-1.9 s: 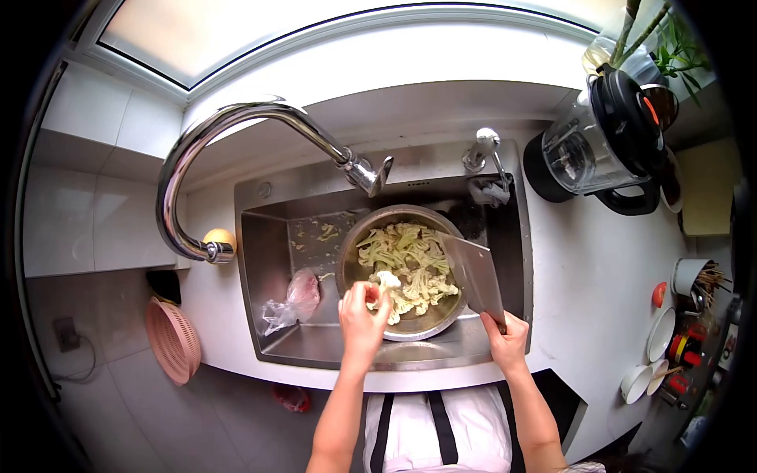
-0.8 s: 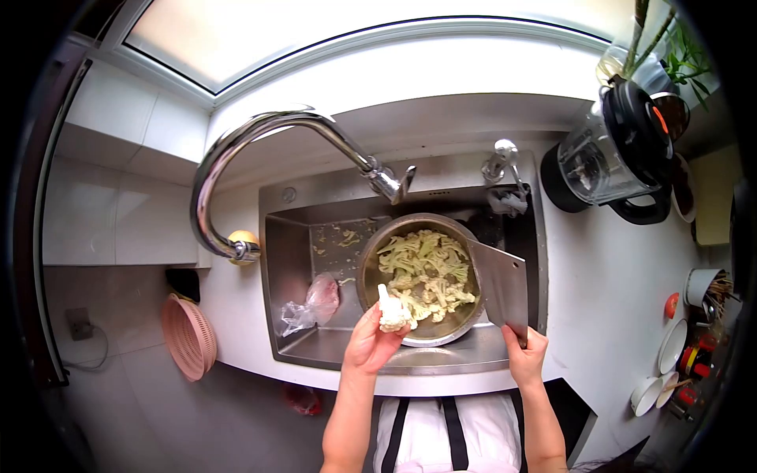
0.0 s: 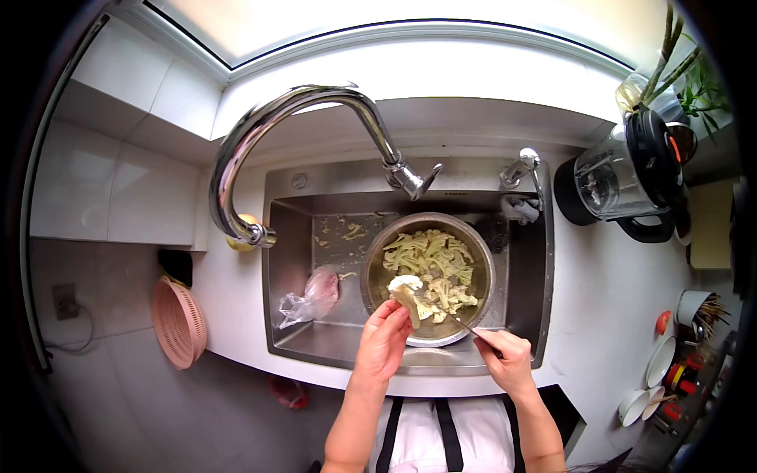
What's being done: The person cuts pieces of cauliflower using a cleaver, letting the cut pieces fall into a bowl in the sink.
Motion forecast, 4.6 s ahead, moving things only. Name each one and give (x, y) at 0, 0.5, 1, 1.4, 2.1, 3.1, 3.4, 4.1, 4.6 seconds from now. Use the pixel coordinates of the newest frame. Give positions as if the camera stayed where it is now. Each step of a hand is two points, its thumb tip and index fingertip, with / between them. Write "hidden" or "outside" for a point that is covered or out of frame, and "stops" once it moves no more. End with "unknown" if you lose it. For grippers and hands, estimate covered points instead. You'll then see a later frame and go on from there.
steel cleaver: (453, 317) (456, 327) (399, 325) (358, 295) (404, 307) (462, 323) (467, 340) (455, 337) (443, 332)
small cauliflower floret: (405, 294) (401, 296) (361, 293) (311, 288) (336, 287) (411, 278) (412, 278) (424, 287) (414, 287)
left hand: (400, 312)/(401, 299) (397, 308)/(406, 297) (345, 318)/(366, 303) (307, 309)/(319, 301) (338, 301)/(338, 288) (409, 288)/(397, 275) (406, 287)/(400, 278) (418, 295)/(412, 281) (401, 291)/(408, 276)
right hand: (479, 342)/(477, 330) (502, 336)/(502, 327) (462, 306)/(449, 296) (412, 275)/(393, 264) (443, 343)/(437, 330) (503, 344)/(504, 335) (508, 351)/(509, 343) (503, 348)/(500, 337) (491, 340)/(492, 330)

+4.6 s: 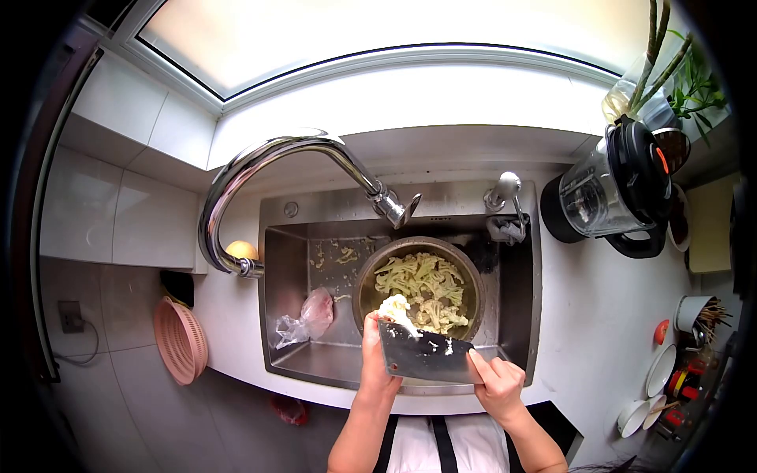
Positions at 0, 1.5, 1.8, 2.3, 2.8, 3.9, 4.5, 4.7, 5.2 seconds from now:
steel cleaver: (426, 355) (462, 299) (484, 306) (501, 310) (499, 310) (487, 310) (439, 319) (434, 329) (409, 333)
small cauliflower floret: (396, 312) (392, 331) (402, 322) hidden hidden hidden hidden hidden hidden
medium cauliflower floret: hidden hidden hidden (397, 322) (397, 322) (390, 312) (394, 322) (386, 322) (342, 321)
left hand: (383, 317)/(391, 302) (390, 334)/(393, 317) (403, 325)/(399, 306) (452, 325)/(455, 310) (444, 343)/(442, 331) (393, 309)/(380, 296) (369, 313)/(398, 313) (368, 327)/(391, 315) (346, 332)/(330, 324)
right hand: (474, 361)/(474, 353) (489, 338)/(488, 333) (497, 346)/(498, 345) (509, 351)/(510, 350) (505, 352)/(507, 350) (501, 353)/(503, 350) (471, 355)/(470, 347) (463, 359)/(463, 352) (441, 360)/(440, 352)

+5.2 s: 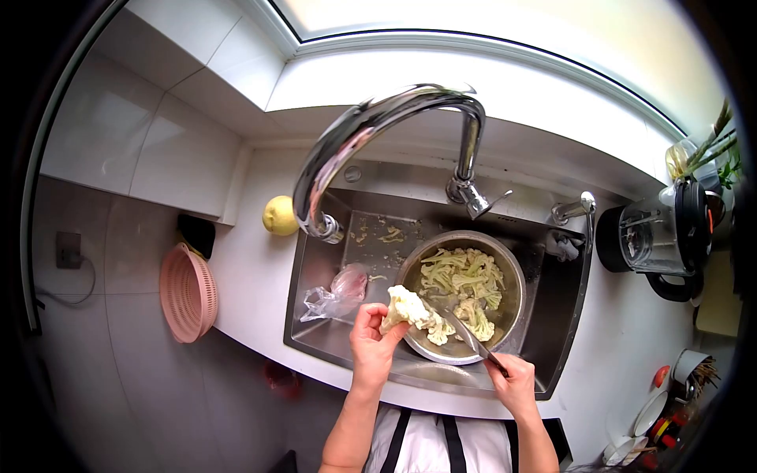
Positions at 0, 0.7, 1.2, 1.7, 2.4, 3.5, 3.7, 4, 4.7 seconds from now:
steel cleaver: (461, 330) (416, 328) (389, 302) (420, 287) (428, 312) (471, 310) (480, 336) (485, 356) (469, 365)
medium cauliflower floret: (405, 307) (353, 289) (331, 278) (348, 283) (362, 306) (427, 296) (432, 297) (437, 299) (465, 316)
left hand: (408, 320)/(391, 309) (350, 298)/(347, 299) (332, 285)/(327, 286) (330, 288)/(351, 300) (347, 313)/(359, 302) (419, 303)/(427, 290) (429, 307)/(432, 292) (440, 310)/(436, 291) (449, 328)/(464, 314)
right hand: (488, 363)/(488, 354) (463, 340)/(462, 331) (444, 311)/(441, 302) (452, 323)/(452, 314) (474, 351)/(470, 338) (507, 350)/(510, 339) (517, 365)/(521, 356) (525, 373)/(528, 366) (521, 359)/(525, 350)

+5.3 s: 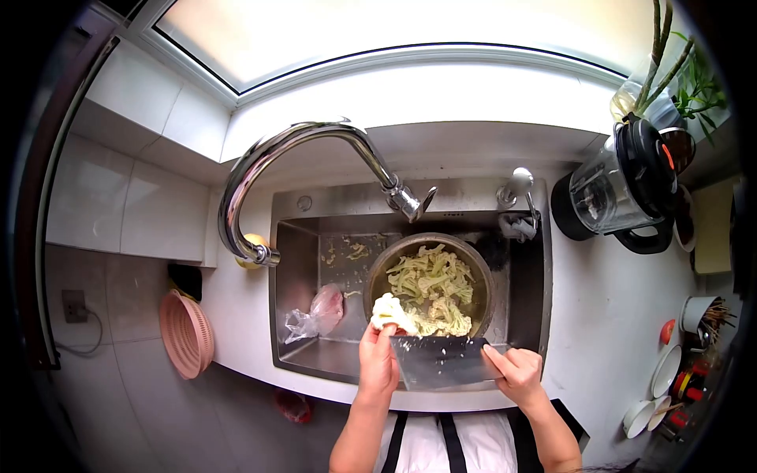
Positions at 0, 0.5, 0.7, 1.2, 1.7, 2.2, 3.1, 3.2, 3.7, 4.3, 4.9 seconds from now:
steel cleaver: (441, 362) (441, 360) (440, 365) (434, 362) (433, 322) (456, 356) (438, 356) (431, 355) (448, 314) (470, 306) (460, 303)
medium cauliflower floret: (390, 315) (376, 309) (374, 310) (402, 318) (400, 339) (387, 310) (406, 311) (408, 313) (397, 323) (393, 284) hidden
small cut cauliflower piece: hidden hidden hidden hidden hidden hidden hidden hidden (380, 258) (331, 258) (337, 253)
left hand: (389, 324)/(392, 310) (379, 323)/(388, 312) (376, 324)/(386, 312) (387, 333)/(407, 317) (396, 346)/(407, 332) (391, 316)/(390, 308) (402, 322)/(407, 312) (392, 334)/(406, 320) (394, 330)/(401, 322) (406, 301)/(389, 287) (346, 265)/(333, 256)
right hand: (488, 354)/(489, 348) (487, 355)/(487, 350) (487, 357)/(488, 351) (484, 356)/(482, 344) (479, 330)/(477, 323) (499, 355)/(500, 351) (487, 352)/(486, 345) (483, 350)/(481, 342) (488, 336)/(488, 328) (491, 345)/(492, 335) (484, 345)/(485, 336)

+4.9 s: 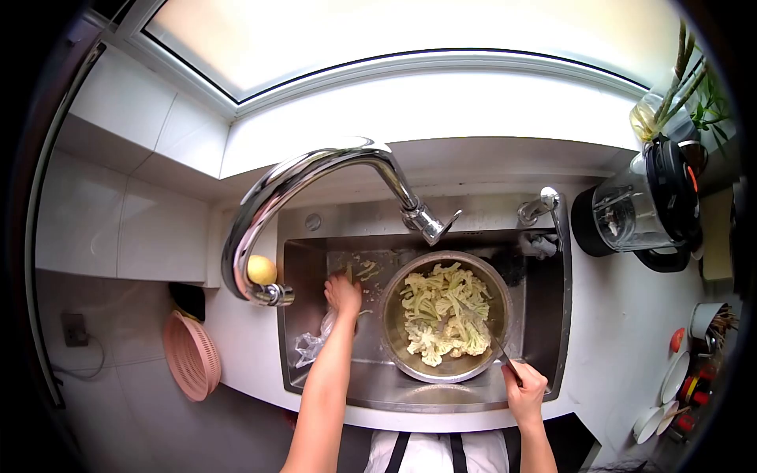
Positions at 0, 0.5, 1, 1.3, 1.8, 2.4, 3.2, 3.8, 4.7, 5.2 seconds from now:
steel cleaver: (481, 328) (501, 320) (532, 331) (540, 335) (492, 333) (465, 337) (421, 373) (367, 357) (380, 336) (380, 327)
small cut cauliflower piece: (348, 272) (398, 285) hidden hidden hidden hidden hidden hidden hidden hidden
large cauliflower floret: (470, 342) (470, 342) (470, 342) (480, 342) (400, 350) (387, 363) (355, 342) (313, 346) stops
left hand: (356, 284)/(343, 274) (394, 301)/(389, 280) (469, 338)/(478, 329) (475, 347)/(482, 334) (409, 366)/(404, 343) (393, 375)/(378, 343) (351, 357)/(329, 341) (313, 354)/(289, 352) (316, 347)/(287, 343) (321, 353)/(290, 347)
right hand: (506, 369)/(507, 360) (517, 364)/(519, 358) (544, 370)/(545, 371) (548, 374)/(550, 372) (513, 374)/(515, 371) (493, 378)/(494, 372) (473, 376)/(470, 371) (423, 347)/(410, 338) (430, 340)/(426, 332) (436, 327)/(435, 321)

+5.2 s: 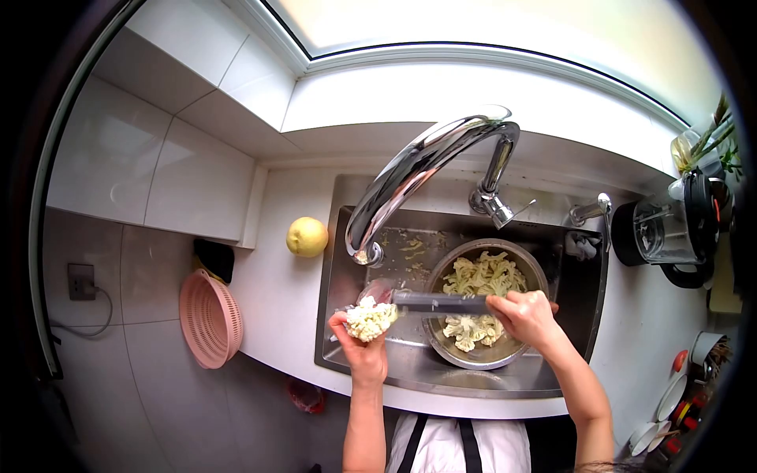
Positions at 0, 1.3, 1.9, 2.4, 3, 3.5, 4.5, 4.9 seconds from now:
steel cleaver: (440, 304) (436, 358) (434, 360) (422, 359) (390, 269) (458, 303) (444, 348) (417, 349)
large cauliflower floret: (370, 318) (403, 313) (418, 308) (420, 307) (360, 300) (370, 309) (377, 309) (384, 305)
left hand: (383, 325)/(348, 317) (408, 333)/(390, 296) (417, 326)/(406, 289) (423, 323)/(406, 290) (342, 310)/(345, 294) (372, 322)/(334, 304) (391, 325)/(359, 314) (370, 326)/(367, 307)
right hand: (494, 309)/(495, 303) (489, 324)/(482, 318) (481, 325)/(478, 319) (475, 324)/(471, 318) (442, 280)/(440, 271) (489, 338)/(488, 330) (496, 342)/(494, 334) (478, 344)/(469, 330)

